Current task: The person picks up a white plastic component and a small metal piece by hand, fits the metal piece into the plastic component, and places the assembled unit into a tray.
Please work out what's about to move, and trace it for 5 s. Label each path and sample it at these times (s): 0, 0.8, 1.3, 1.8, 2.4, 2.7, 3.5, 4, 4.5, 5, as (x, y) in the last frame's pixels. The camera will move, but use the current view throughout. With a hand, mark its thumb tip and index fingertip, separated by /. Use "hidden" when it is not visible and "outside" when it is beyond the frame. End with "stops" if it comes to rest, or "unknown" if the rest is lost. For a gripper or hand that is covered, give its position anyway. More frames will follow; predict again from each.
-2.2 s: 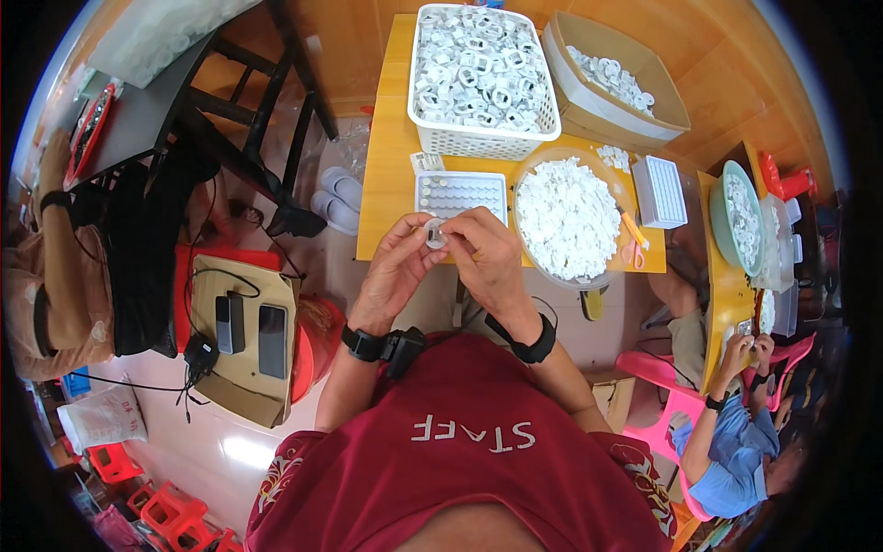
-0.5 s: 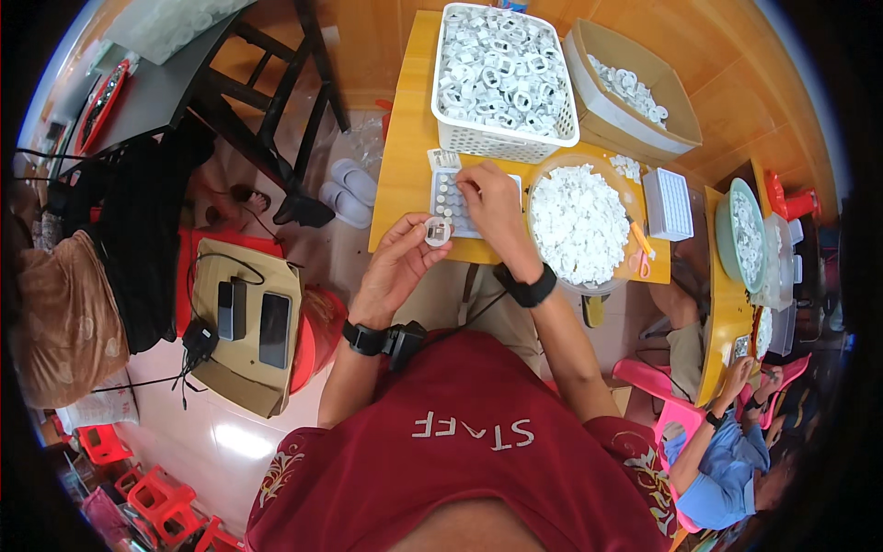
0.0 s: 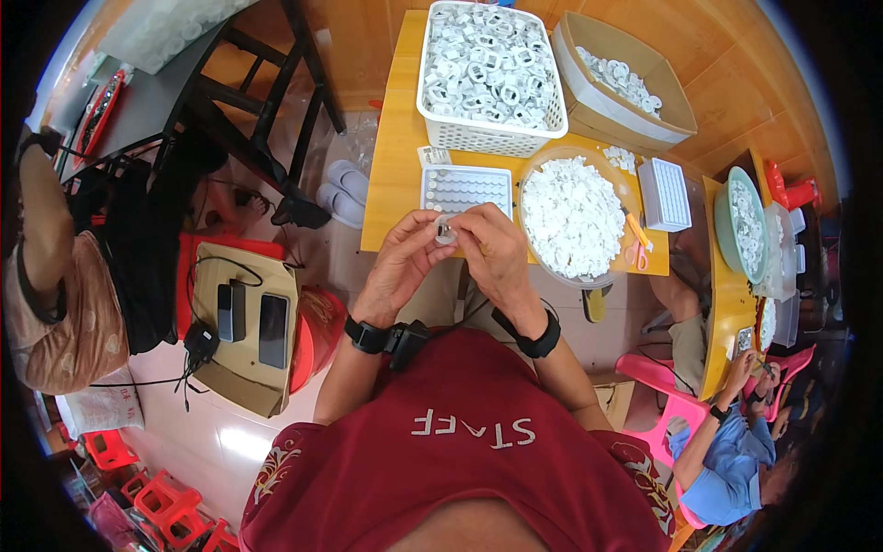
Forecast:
round white plastic housing: (446, 229) (461, 239) (482, 241) (470, 245) (475, 241) (483, 242) (509, 239) (518, 252) (514, 248) (520, 263)
left hand: (430, 225)/(440, 217) (450, 235)/(460, 225) (472, 240)/(481, 230) (457, 242)/(468, 233) (457, 237)/(476, 226) (462, 237)/(484, 228) (498, 247)/(507, 224) (509, 263)/(519, 240) (499, 252)/(509, 232) (506, 260)/(515, 248)
right hand: (461, 230)/(458, 221) (475, 243)/(475, 236) (484, 244)/(489, 235) (480, 249)/(485, 236) (487, 240)/(490, 227) (497, 245)/(496, 230) (521, 247)/(524, 226) (521, 260)/(528, 235) (557, 261)/(563, 241) (521, 267)/(527, 247)

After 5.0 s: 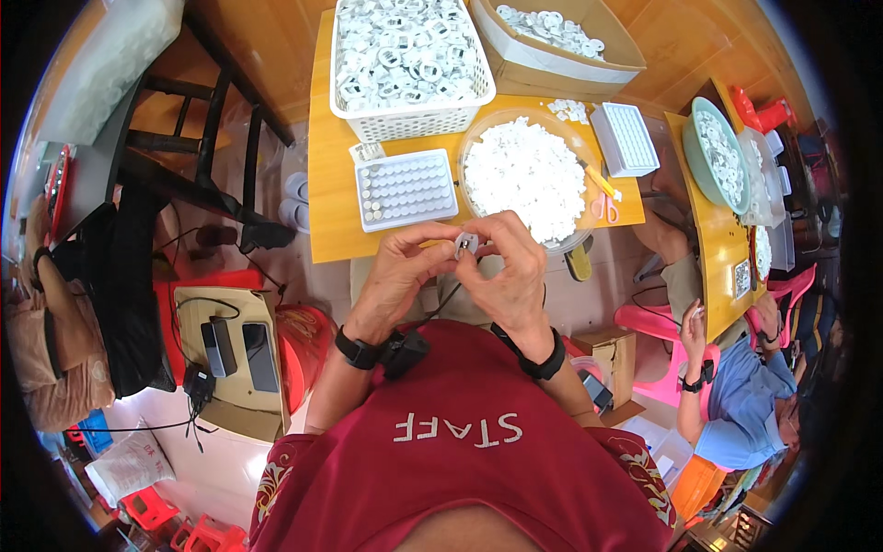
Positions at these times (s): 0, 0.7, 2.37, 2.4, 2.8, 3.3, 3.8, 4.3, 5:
round white plastic housing: (466, 246) (464, 238) (427, 231) (426, 232) (428, 236) (440, 240) (447, 246) (442, 241) (438, 236)
small white plastic cover: hidden hidden (514, 192) (515, 192) (517, 187) (445, 241) (447, 246) (442, 241) (438, 234)
left hand: (450, 246)/(459, 231) (450, 236)/(459, 222) (409, 230)/(422, 217) (408, 230)/(422, 218) (408, 233)/(422, 221) (424, 233)/(438, 220) (432, 237)/(445, 225) (438, 238)/(441, 227) (437, 236)/(438, 230)
right hand: (469, 250)/(469, 228) (472, 248)/(478, 225) (523, 194)/(519, 189) (525, 192)/(520, 186) (527, 189)/(520, 182) (460, 240)/(449, 232) (464, 239)/(452, 229) (458, 239)/(455, 222) (449, 239)/(452, 233)

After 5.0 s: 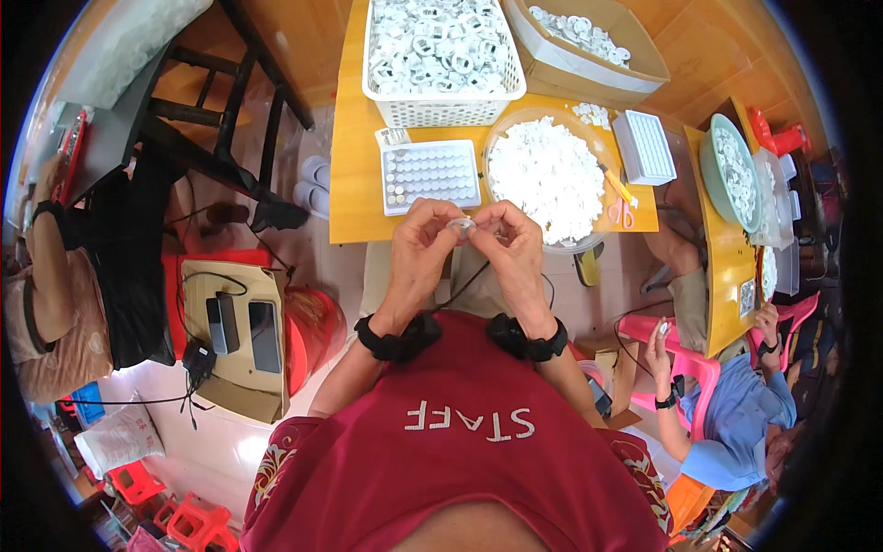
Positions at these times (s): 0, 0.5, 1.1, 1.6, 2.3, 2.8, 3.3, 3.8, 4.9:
round white plastic housing: (461, 225) (472, 220) (590, 49) hidden hidden hidden hidden hidden hidden
round white plastic housing: hidden hidden hidden hidden hidden hidden (419, 96) (422, 198) (429, 210)
left hand: (459, 225)/(461, 219) (463, 229)/(472, 202) outside/(467, 539) outside outside outside/(443, 511) (365, 213)/(370, 197) (413, 199)/(412, 185) (406, 207)/(422, 192)
right hand: (472, 228)/(475, 223) (484, 218)/(482, 208) (620, 70)/(619, 55) (445, 57)/(435, 39) (429, 62)/(425, 38) (432, 73)/(433, 57) (431, 84)/(414, 89) (435, 180)/(427, 187) (531, 190)/(532, 186)

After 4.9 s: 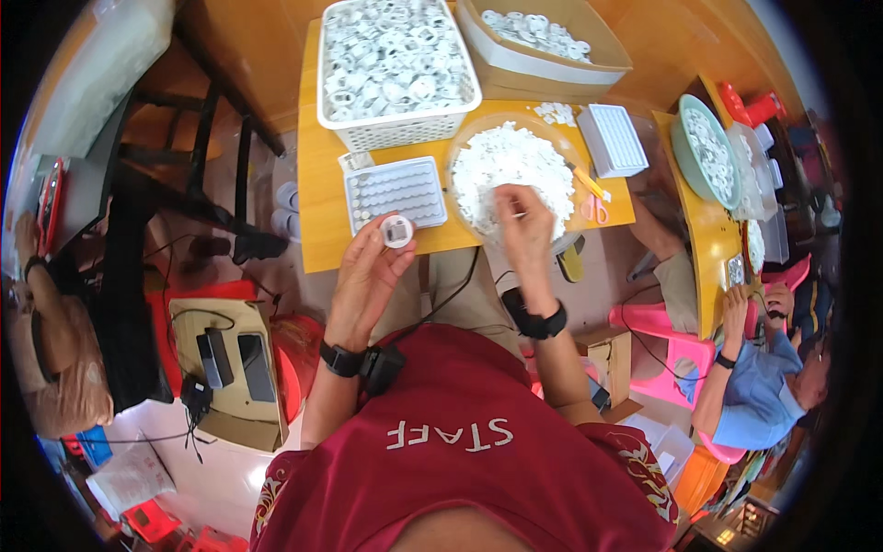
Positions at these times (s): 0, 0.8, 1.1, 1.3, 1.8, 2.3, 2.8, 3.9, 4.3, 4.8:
round white plastic housing: (396, 232) (376, 214) (336, 218) (315, 221) (331, 223) (367, 226) (372, 232) (352, 238) stops
left hand: (373, 232)/(388, 214) (352, 216)/(370, 201) (315, 222)/(331, 206) (296, 229)/(309, 212) (311, 229)/(326, 212) (350, 228)/(361, 211) (357, 232)/(366, 216) (331, 242)/(343, 219) stops
right hand: (498, 199)/(499, 195) (473, 197)/(471, 191) (432, 202)/(431, 198) (388, 208)/(386, 205) (382, 209)/(382, 204) (379, 224)/(374, 217) (385, 230)/(381, 222) outside (378, 533)/(324, 525) (368, 488)/(301, 487)

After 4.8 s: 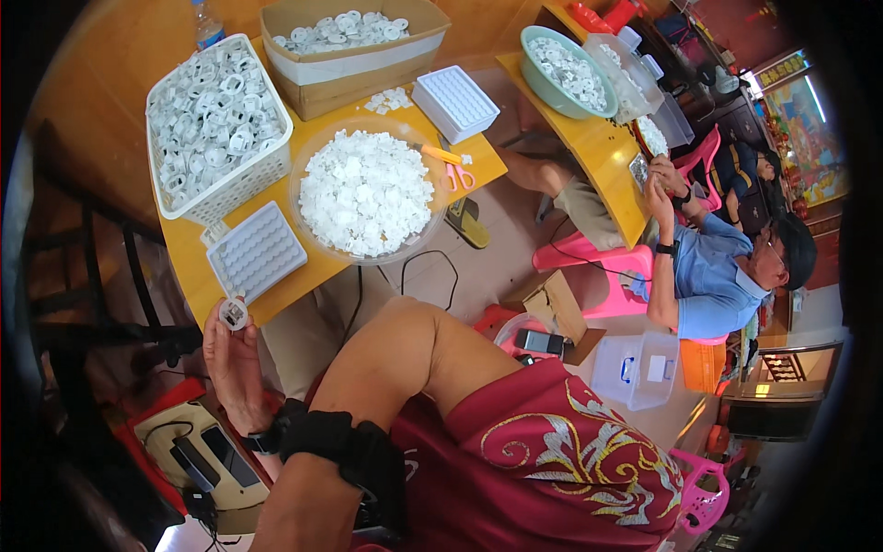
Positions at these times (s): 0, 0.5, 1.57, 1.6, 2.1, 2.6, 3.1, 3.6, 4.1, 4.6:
round white plastic housing: (233, 315) (234, 318) (232, 319) (231, 320) (243, 302) (237, 306) (247, 299) (255, 299) stops
left hand: (217, 326)/(220, 298) (218, 328)/(221, 302) (215, 332)/(219, 309) (216, 332)/(219, 309) (231, 311)/(234, 292) (225, 316)/(228, 296) (232, 308)/(238, 287) (245, 302)/(250, 282) (248, 301)/(253, 280) (253, 301)/(257, 283)
right hand: outside (214, 487)/(204, 513) (230, 226)/(224, 224) (238, 229)/(231, 227) (256, 282)/(235, 259) (276, 239)/(268, 237) (268, 242)/(260, 242) (264, 291)/(251, 289) (272, 288)/(262, 285) (273, 293)/(262, 292)

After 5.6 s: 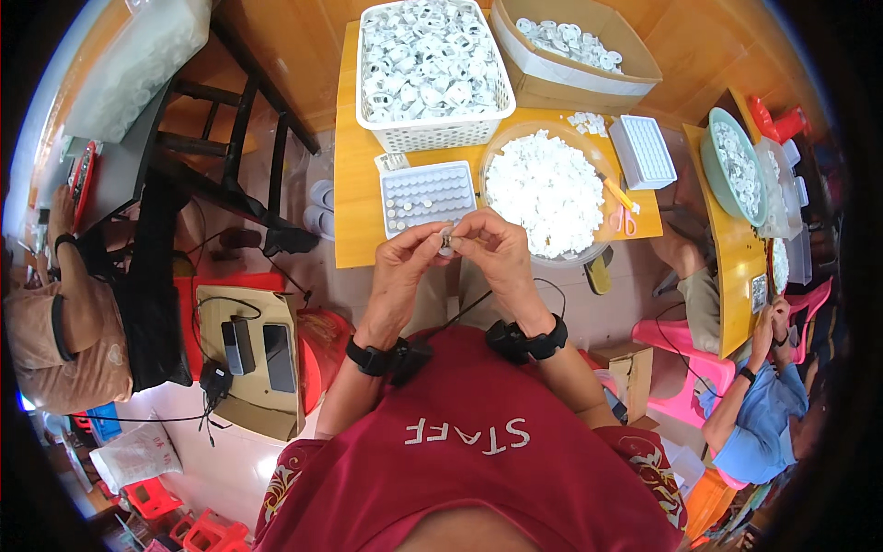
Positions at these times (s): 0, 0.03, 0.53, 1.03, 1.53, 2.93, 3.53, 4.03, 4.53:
round white plastic housing: (448, 241) (448, 242) (446, 244) (435, 242) (436, 245) (457, 257) stops
small white plastic cover: hidden hidden hidden (548, 208) (549, 211) (457, 256) (459, 250) (460, 247) (463, 254)
left hand: (436, 239)/(446, 226) (437, 239)/(447, 226) (436, 242)/(446, 229) (416, 238)/(430, 227) (417, 240)/(432, 229) (445, 248)/(459, 235) (451, 246)/(455, 236) (461, 251)/(462, 244) (461, 254)/(462, 250)
right hand: (455, 241)/(456, 235) (456, 241)/(457, 235) (452, 244)/(459, 236) (550, 215)/(548, 203) (557, 216)/(555, 207) (474, 253)/(464, 244) (477, 246)/(481, 239) (468, 252)/(467, 246) (465, 255)/(471, 256)

